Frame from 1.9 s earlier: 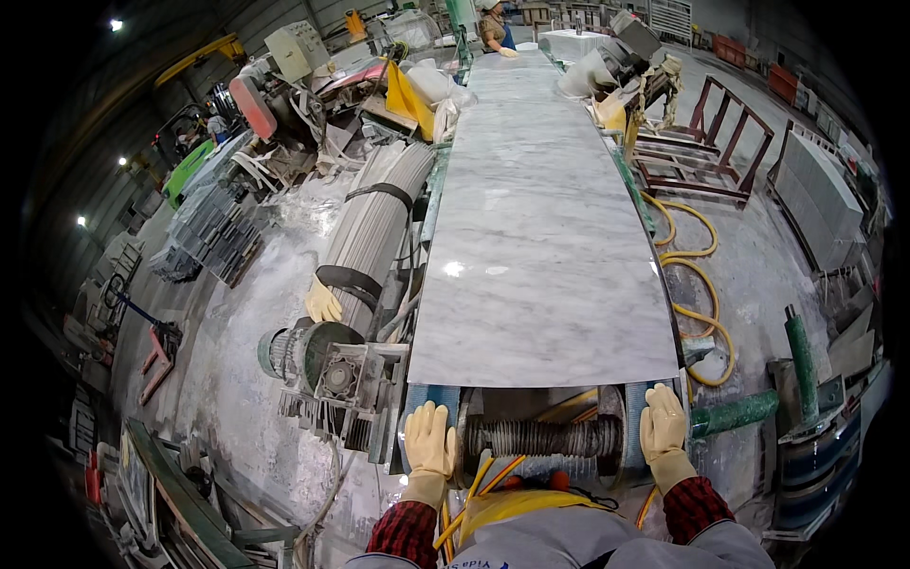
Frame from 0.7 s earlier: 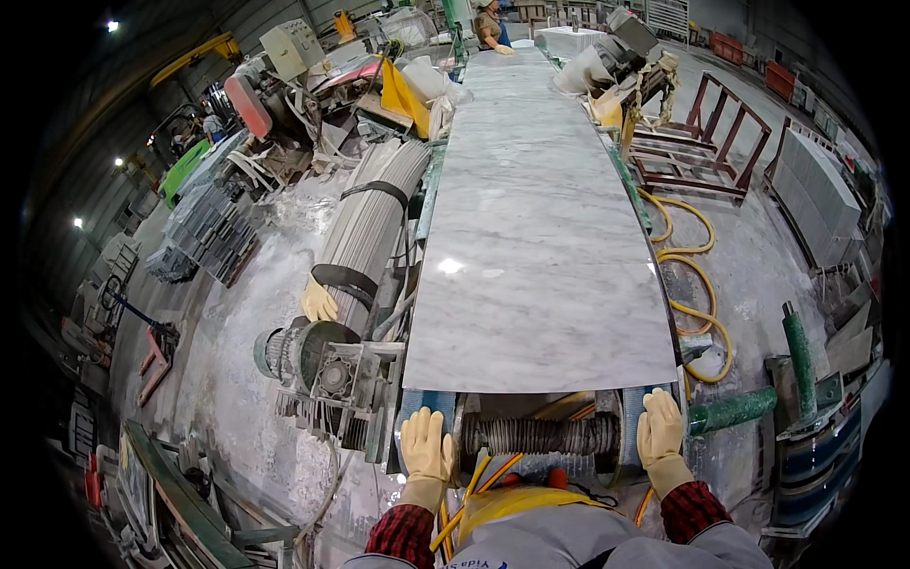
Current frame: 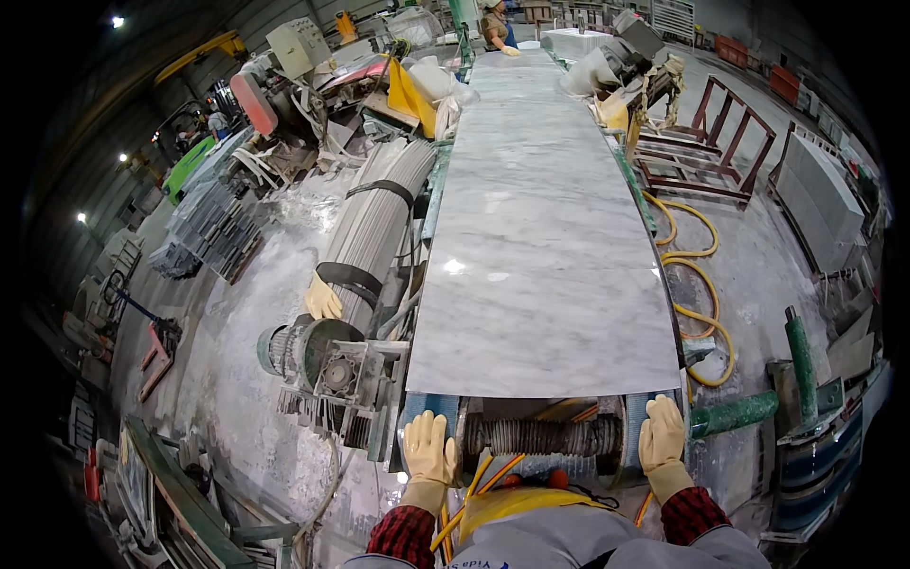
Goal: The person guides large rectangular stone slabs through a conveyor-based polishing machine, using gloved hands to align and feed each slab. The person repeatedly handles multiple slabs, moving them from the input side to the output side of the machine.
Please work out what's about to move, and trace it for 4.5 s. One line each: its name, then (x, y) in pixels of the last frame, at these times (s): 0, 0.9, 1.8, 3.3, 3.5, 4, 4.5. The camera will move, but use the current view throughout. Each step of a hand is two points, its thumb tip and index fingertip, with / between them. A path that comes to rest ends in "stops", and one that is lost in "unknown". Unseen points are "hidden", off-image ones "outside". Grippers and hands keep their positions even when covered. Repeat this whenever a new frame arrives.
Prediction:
white grey-veined marble slab: (542, 316) (542, 316) (547, 329) (547, 397) (547, 400) (558, 419) (563, 420)
left hand: (452, 441)/(441, 419) (445, 443)/(435, 419) (451, 457)/(442, 430) (448, 444)/(464, 425) (460, 462)/(482, 445) (476, 491)/(493, 468) (505, 375)/(510, 347)
right hand: (651, 419)/(653, 405) (648, 425)/(652, 410) (558, 381)/(550, 385) (573, 445)/(563, 453) (564, 457)/(562, 460) (561, 480)/(555, 483) (554, 483)/(547, 507)

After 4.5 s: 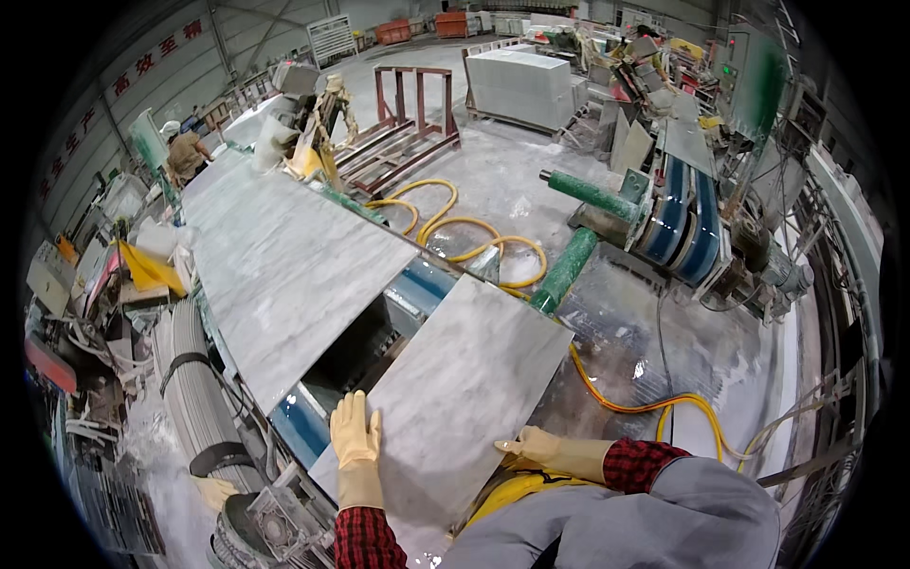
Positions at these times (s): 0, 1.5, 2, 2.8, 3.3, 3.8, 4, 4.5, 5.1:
white grey-veined marble slab: (448, 401) (537, 297) (667, 257) (681, 262) (685, 242) (690, 210) (694, 196) (692, 192) (691, 185)
left hand: (378, 416)/(361, 395) (421, 356)/(397, 362) (598, 271)/(589, 291) (632, 263)/(619, 278) (632, 259)/(630, 275) (634, 249)/(633, 257) (639, 229)/(639, 238) (644, 235)/(647, 250) (650, 223)/(654, 234)
right hand: (493, 442)/(516, 461) (550, 369)/(545, 369) (686, 268)/(682, 281) (697, 298)/(699, 286) (690, 345)/(682, 357) (698, 283)/(694, 294) (705, 271)/(696, 280) (698, 272)/(684, 277) (703, 254)/(692, 258)

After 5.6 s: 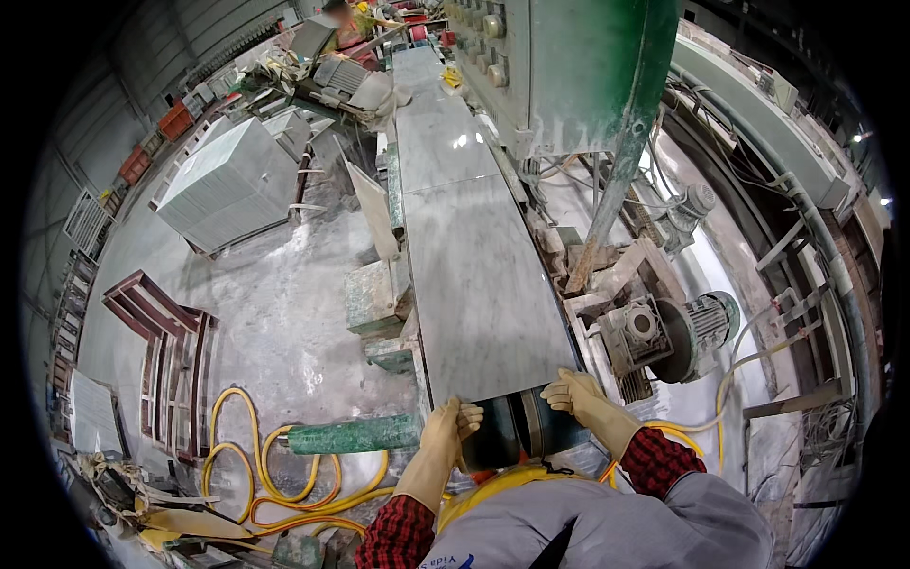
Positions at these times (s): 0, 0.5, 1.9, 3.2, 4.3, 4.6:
left hand: (454, 396)/(471, 404) (441, 407)/(462, 411) outside outside outside outside
right hand: (562, 366)/(549, 386) (571, 341)/(562, 359) outside outside outside outside

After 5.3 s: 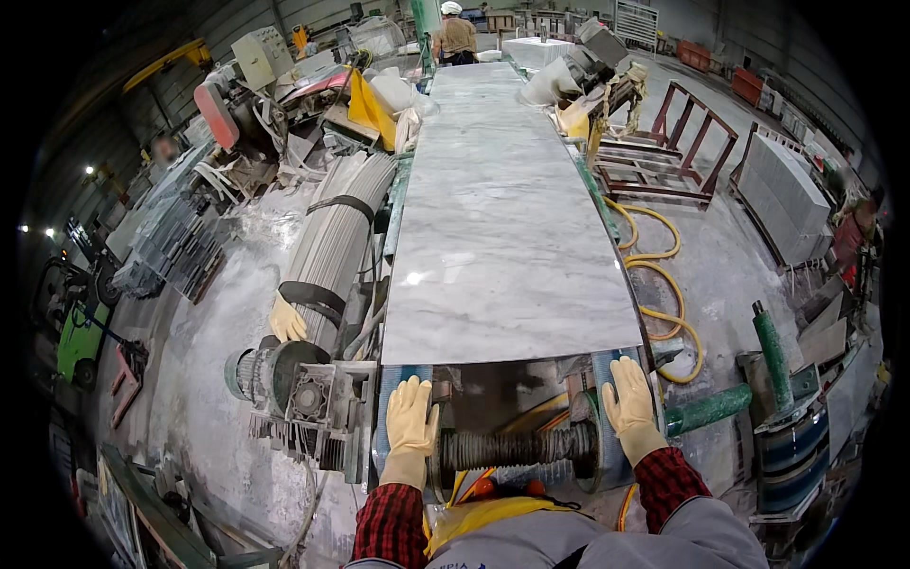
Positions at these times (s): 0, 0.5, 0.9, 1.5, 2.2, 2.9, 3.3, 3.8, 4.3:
left hand: (436, 409)/(426, 384) (435, 411)/(427, 386) (434, 414)/(426, 388) (435, 416)/(427, 391) (439, 416)/(429, 394) (440, 419)/(430, 399) (439, 421)/(429, 401) stops
right hand: (608, 386)/(617, 364) (609, 390)/(618, 366) (609, 392)/(618, 369) (611, 394)/(620, 370) (619, 395)/(622, 373) (623, 397)/(625, 373) (622, 401)/(624, 378) stops

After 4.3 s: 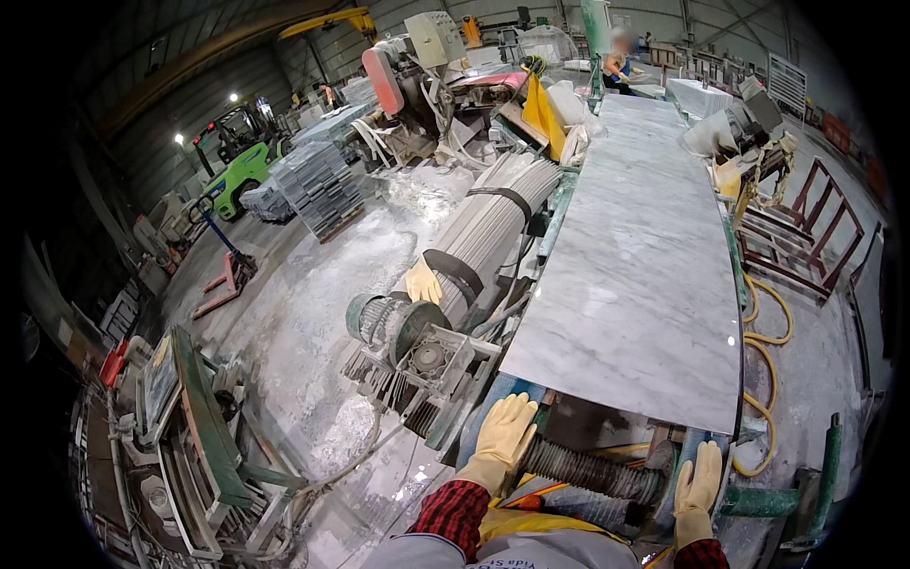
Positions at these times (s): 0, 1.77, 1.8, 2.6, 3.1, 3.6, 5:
left hand: (533, 426)/(534, 404) (520, 395)/(520, 372) (520, 395)/(520, 372) (521, 397)/(521, 374) (519, 399)/(520, 376) (518, 401)/(519, 377) (514, 407)/(515, 385)
right hand: (693, 466)/(704, 446) (696, 445)/(712, 425) (696, 446)/(712, 425) (699, 449)/(710, 428) (698, 451)/(709, 431) (697, 453)/(709, 435) (696, 460)/(708, 441)

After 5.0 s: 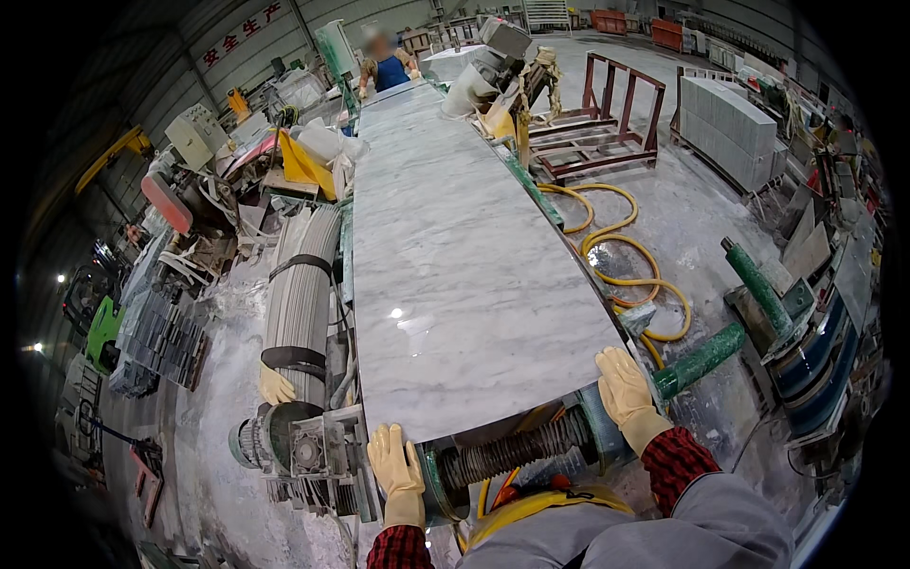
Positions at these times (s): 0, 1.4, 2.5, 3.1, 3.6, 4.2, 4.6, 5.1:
left hand: (408, 445)/(395, 427) (409, 453)/(397, 435) (412, 457)/(399, 443) (414, 462)/(400, 445) (414, 465)/(400, 450) (415, 469)/(400, 452) stops
right hand: (603, 379)/(602, 358) (606, 386)/(605, 365) (609, 391)/(608, 371) (611, 394)/(611, 373) (612, 399)/(611, 376) (613, 402)/(613, 379) unknown

